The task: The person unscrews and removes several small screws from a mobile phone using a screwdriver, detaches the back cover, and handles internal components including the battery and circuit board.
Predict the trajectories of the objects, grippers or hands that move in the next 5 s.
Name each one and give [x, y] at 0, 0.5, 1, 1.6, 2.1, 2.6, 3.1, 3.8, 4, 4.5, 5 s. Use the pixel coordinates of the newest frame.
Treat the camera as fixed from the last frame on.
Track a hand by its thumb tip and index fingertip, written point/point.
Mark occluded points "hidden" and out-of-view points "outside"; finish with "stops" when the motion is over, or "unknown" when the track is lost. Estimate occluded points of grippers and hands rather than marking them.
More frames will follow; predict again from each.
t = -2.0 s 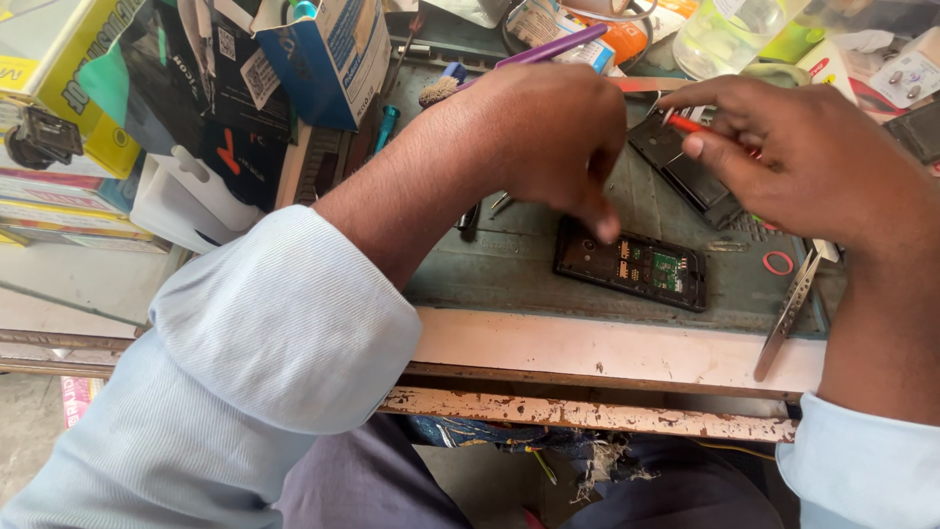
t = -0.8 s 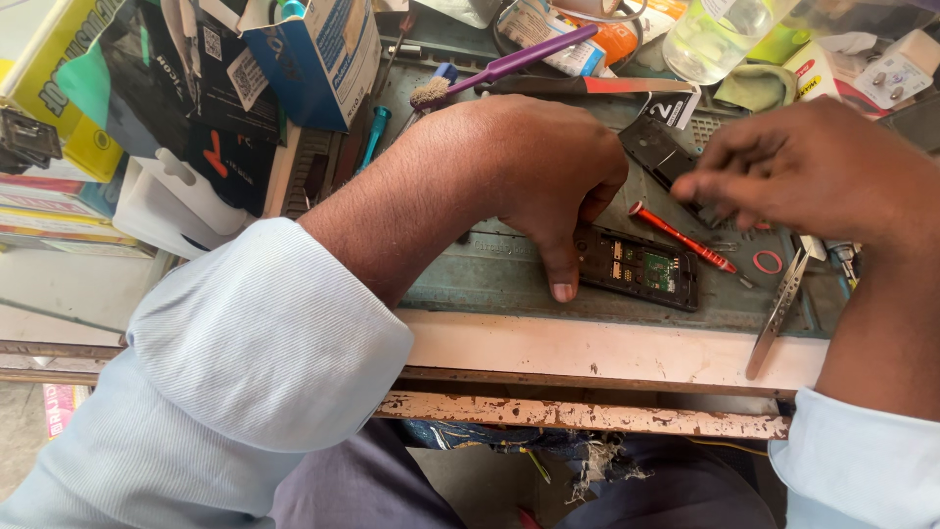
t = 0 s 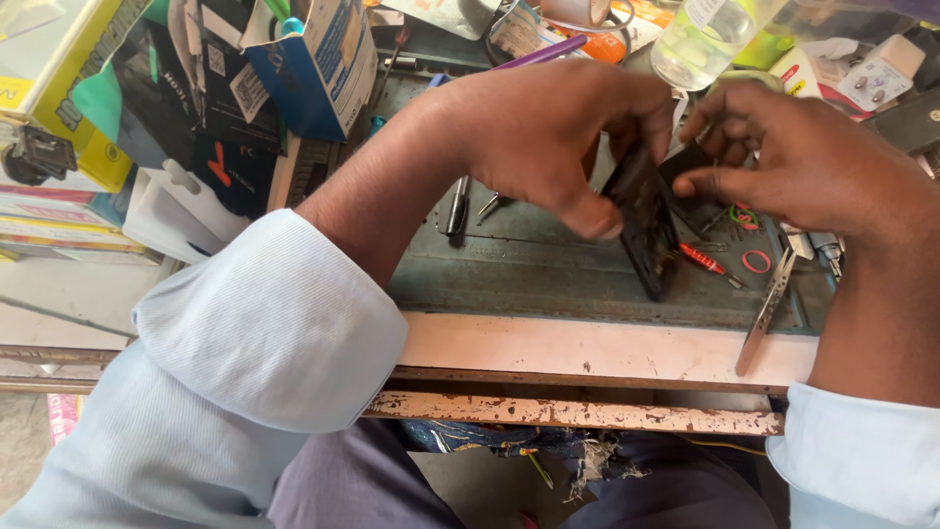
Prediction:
black keypad phone with green circuit board: [643, 220] [639, 119] [601, 94] [612, 101] [617, 95] [602, 112] [592, 98] [616, 96] [627, 85] [657, 61] [685, 90]
black phone battery: [686, 162] [759, 53] [744, 49] [666, 109] [618, 141] [592, 143] [583, 124] hidden hidden hidden hidden
black phone back cover: [699, 209] [699, 209] [699, 209] [699, 209] [699, 209] [699, 209] [657, 154] [635, 97] [653, 76] [679, 50] [694, 97]
left hand: [596, 227]/[640, 155] [653, 61]/[685, 8] outside/[679, 0] [641, 3]/[710, 7] [637, 3]/[706, 3] [666, 68]/[675, 44] [642, 30]/[639, 19] [693, 55]/[681, 20] [677, 63]/[662, 34] [653, 93]/outside [646, 157]/[659, 129]
right hand: [685, 188]/[690, 138] [767, 68]/[787, 62] [767, 50]/[787, 10] [681, 116]/[737, 68] [616, 158]/[675, 106] [655, 132]/[660, 105] [674, 195]/[687, 174] [659, 110]/[653, 105] [662, 105]/[657, 98] [699, 99]/[738, 17] [733, 101]/[740, 68]

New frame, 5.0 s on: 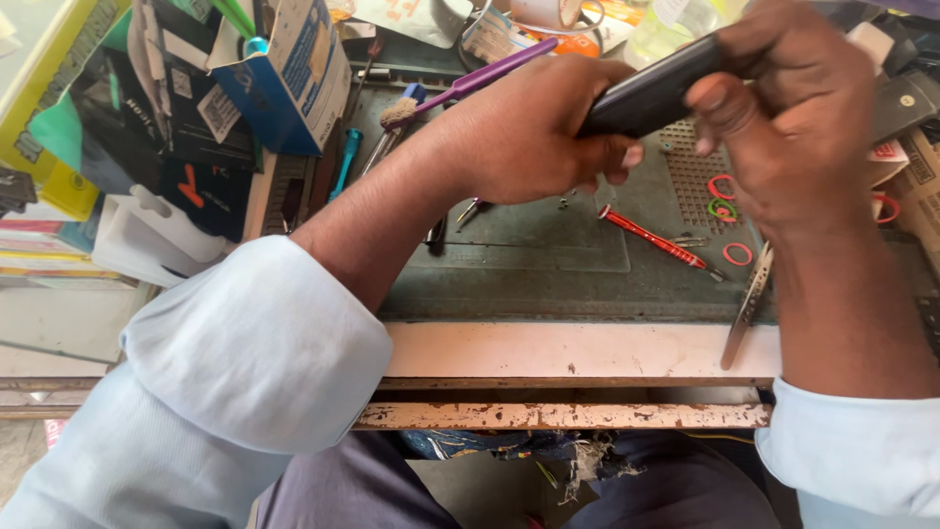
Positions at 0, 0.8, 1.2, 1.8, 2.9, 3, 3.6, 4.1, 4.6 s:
black keypad phone with green circuit board: [658, 88] [661, 103] [638, 128] [636, 133] [794, 83] [787, 87] [743, 92] [714, 102] [714, 102]
black phone back cover: [661, 97] [666, 109] [650, 138] hidden hidden hidden hidden hidden hidden
left hand: [624, 156]/[636, 128] [635, 146]/[645, 101] [603, 139]/[617, 109] [632, 150]/[629, 87] [652, 147]/[625, 105] [634, 144]/[616, 120] [615, 176]/[603, 160] [600, 154]/[588, 145] [581, 136]/[571, 126]
right hand: [703, 98]/[709, 64] [695, 125]/[697, 69] [694, 173]/[780, 22] [656, 191]/[665, 94] [852, 33]/[836, 24] [846, 32]/[826, 24] [788, 61]/[767, 17] outside [857, 326]/[912, 303]

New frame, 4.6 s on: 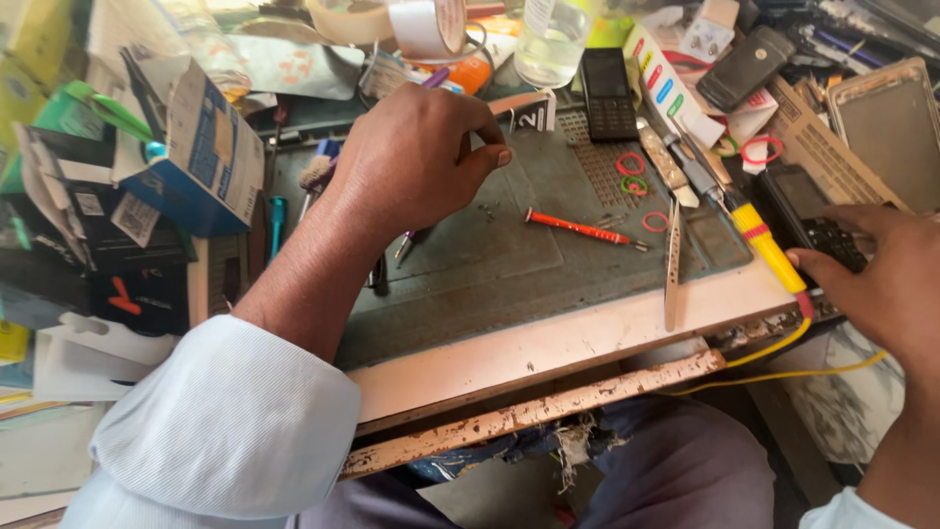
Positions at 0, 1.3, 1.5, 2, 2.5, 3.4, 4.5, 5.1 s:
red precision screwdriver: [583, 229] [574, 216] [563, 235] [602, 262] [584, 251] [573, 215] [618, 191] [618, 191]
black keypad phone with white labels: [811, 223] [448, 84] [457, 93] [461, 93] [462, 90] [469, 92] [489, 120] [488, 138]
black phone back cover with camera hole: hidden [445, 83] [455, 92] [461, 89] [463, 87] [474, 88] [492, 116] [489, 137]
metal tweezers: [673, 264] [673, 264] [673, 264] [673, 264] [673, 264] [673, 264] [673, 264] [690, 159]
left hand: [499, 152]/[489, 144] outside/[495, 44] [500, 8]/[503, 61] [515, 16]/[500, 54] [517, 18]/[502, 53] [525, 22]/[511, 21] [555, 57]/[525, 90] [539, 65]/[517, 125]
right hand: [799, 255]/[839, 222] [580, 234]/[585, 215] [586, 243]/[581, 225] [686, 242]/[708, 232] [603, 270]/[601, 254] [572, 232]/[571, 210] [671, 213]/[703, 211] [705, 205]/[725, 194]

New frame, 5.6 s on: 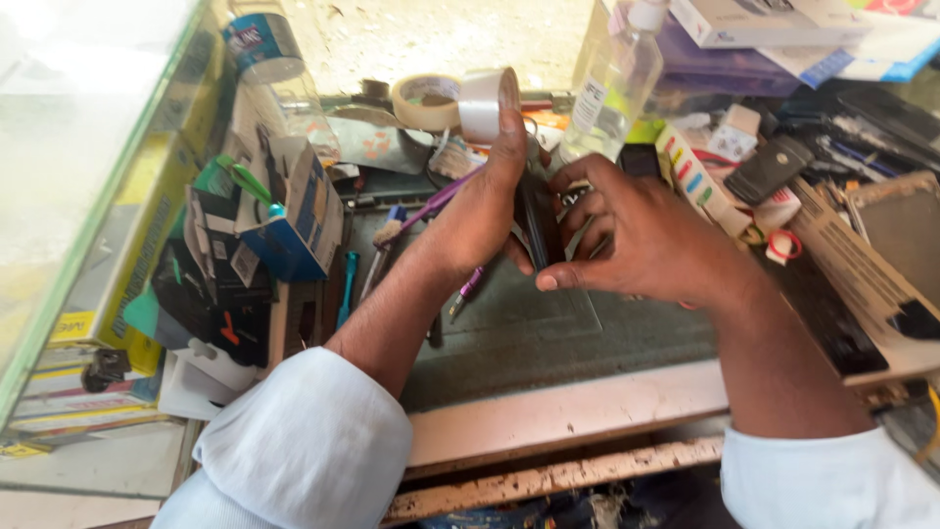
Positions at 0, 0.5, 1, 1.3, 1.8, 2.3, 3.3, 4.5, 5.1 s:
black keypad phone with white labels: [536, 217] [544, 195] [548, 211] [545, 216] [542, 219] [529, 232] [534, 246] [547, 247] [550, 252]
black phone back cover with camera hole: [536, 217] [548, 195] [558, 209] [553, 212] [551, 215] [566, 215] [621, 192] [687, 308] [666, 323]
left hand: [504, 110]/[522, 105] [566, 208]/[520, 106] [579, 231]/[540, 134] [567, 242]/[524, 147] [560, 236]/[528, 150] [538, 255]/[529, 151] [519, 259]/[548, 165] [566, 177]/[563, 178] [561, 178]/[576, 185]
right hand: [547, 286]/[556, 186] [591, 265]/[561, 184] [583, 270]/[567, 251] [571, 281]/[581, 260] [577, 268]/[554, 215] [594, 278]/[553, 221] [650, 213]/[639, 168] [711, 308]/[709, 280] [699, 319]/[690, 296]

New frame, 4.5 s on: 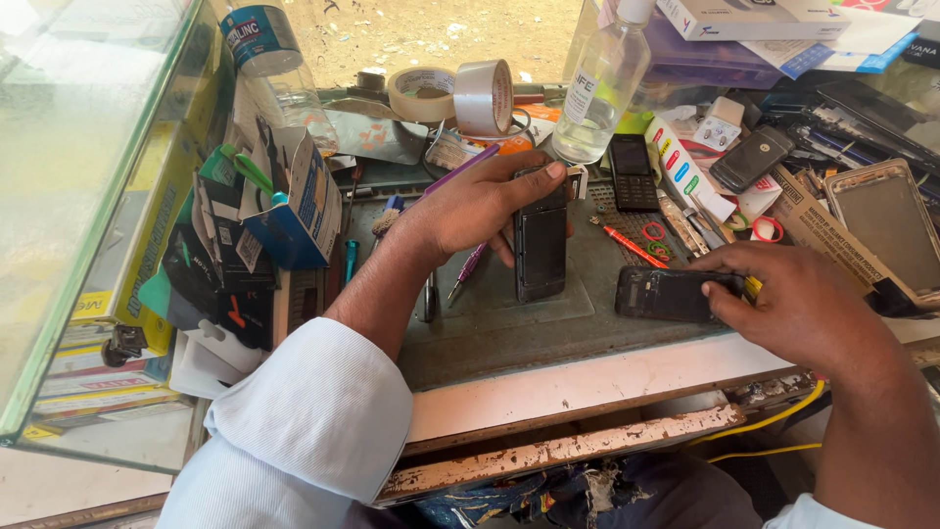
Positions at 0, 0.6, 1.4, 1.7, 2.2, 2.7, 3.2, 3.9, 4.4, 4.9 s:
black keypad phone with white labels: [540, 235] [544, 240] [554, 252] [556, 253] [555, 255] [547, 251] [546, 253] stops
black phone back cover with camera hole: [676, 294] [656, 308] [656, 298] stops
black phone battery: [543, 250] [547, 252] [557, 265] [559, 264] [567, 276] [681, 289] [659, 300] hidden hidden [668, 301]
small red and white memory card: hidden hidden hidden hidden hidden [560, 288] [560, 286] [598, 298] [623, 306] [632, 308]
left hand: [559, 166]/[555, 168] [553, 167]/[568, 175] [574, 167]/[578, 184] [571, 167]/[578, 176] [572, 168]/[580, 171] [569, 177]/[577, 194] [563, 180]/[566, 197] [570, 183]/[567, 207] [565, 186]/[562, 208] [562, 203]/[558, 205]
right hand: [698, 294]/[696, 266] [686, 304]/[678, 282] [580, 231]/[576, 227] [582, 230]/[578, 228] [598, 273]/[610, 256] [697, 266]/[668, 255] [641, 286]/[630, 264] [600, 284]/[605, 272] [632, 299]/[632, 293] [657, 339]/[654, 284]

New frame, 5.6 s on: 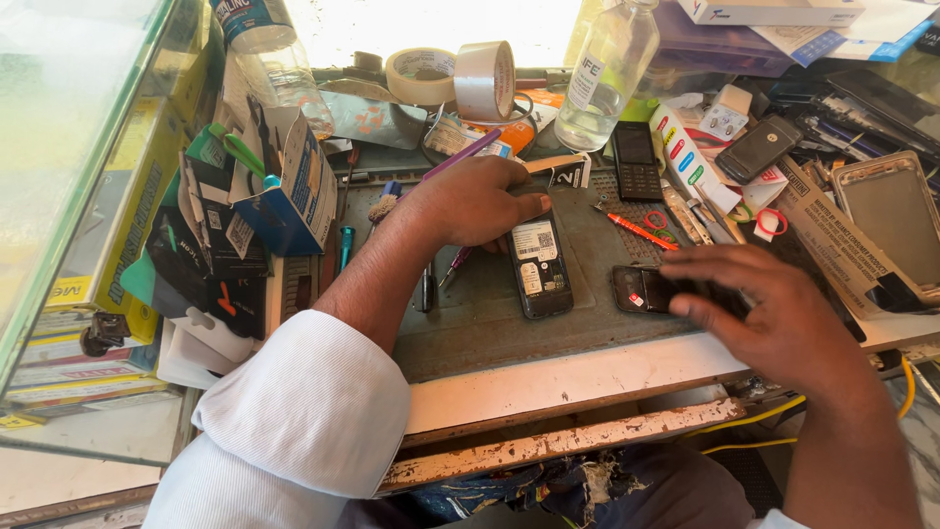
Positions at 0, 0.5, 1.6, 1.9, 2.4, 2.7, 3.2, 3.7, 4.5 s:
red precision screwdriver: [640, 231] [631, 224] [643, 222] [637, 225] [630, 229] [641, 225] [726, 217] [684, 256] [673, 279]
black keypad phone with white labels: [538, 253] [527, 281] [527, 287] [527, 287] [527, 287] [527, 287] [535, 291] [525, 292] [514, 291]
left hand: [547, 200]/[525, 209] [511, 279]/[501, 224] [554, 212]/[549, 203] [555, 213]/[557, 203] [546, 226]/[548, 219] [554, 222]/[551, 213] [500, 310]/[539, 253] [522, 325]/[493, 277] [511, 325]/[501, 269]
right hand: [677, 309]/[667, 269] [652, 246]/[647, 221] [628, 236]/[640, 217] [624, 238]/[634, 220] [622, 240]/[627, 221] [634, 238]/[641, 220] [744, 227]/[744, 215] [672, 265]/[707, 236] [626, 299]/[664, 256]

